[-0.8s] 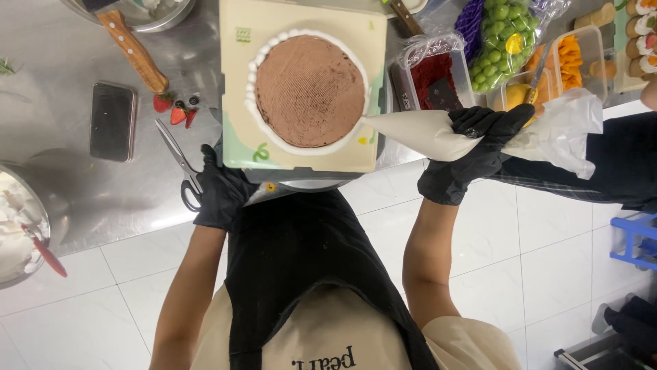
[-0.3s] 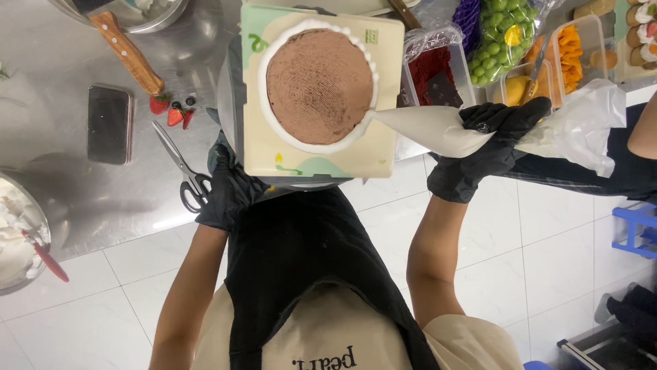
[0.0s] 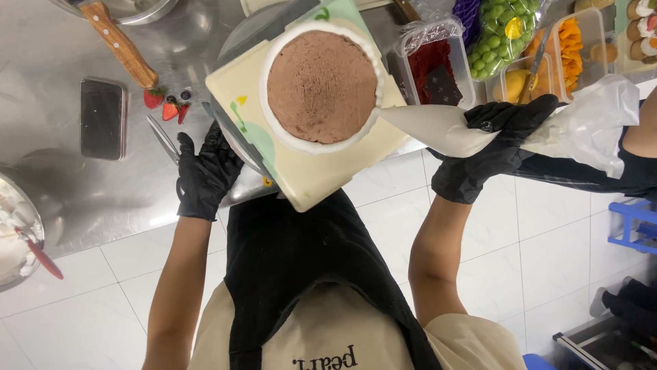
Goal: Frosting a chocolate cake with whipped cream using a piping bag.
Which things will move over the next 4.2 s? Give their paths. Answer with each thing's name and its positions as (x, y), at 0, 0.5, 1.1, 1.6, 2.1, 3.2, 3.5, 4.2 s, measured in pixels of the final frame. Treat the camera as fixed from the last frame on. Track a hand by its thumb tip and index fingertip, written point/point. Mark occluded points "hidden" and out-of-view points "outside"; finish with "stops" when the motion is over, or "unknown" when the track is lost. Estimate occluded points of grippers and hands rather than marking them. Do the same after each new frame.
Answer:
piping bag of whipped cream: (493, 132) (491, 129) (521, 158) (433, 174) (452, 164) (482, 126) (480, 109) (433, 100)
chocolate cake on square board: (320, 87) (316, 96) (307, 95) (307, 95) (310, 88) (316, 103) (312, 103) (315, 89)
round metal cake turntable: (251, 36) (372, 55) (357, 151) (357, 151) (298, 181) (342, 33) (377, 110) (321, 181)
left hand: (183, 134)/(223, 125) (190, 130)/(227, 123) (202, 132)/(237, 124) (262, 164)/(272, 156) (190, 134)/(229, 124) (188, 137)/(225, 126) (223, 154)/(249, 149) (239, 154)/(260, 150)
right hand: (526, 119)/(548, 94) (528, 119)/(551, 92) (556, 157)/(594, 117) (433, 152)/(393, 155) (459, 147)/(424, 142) (489, 102)/(508, 74) (487, 84)/(514, 57) (405, 86)/(384, 89)

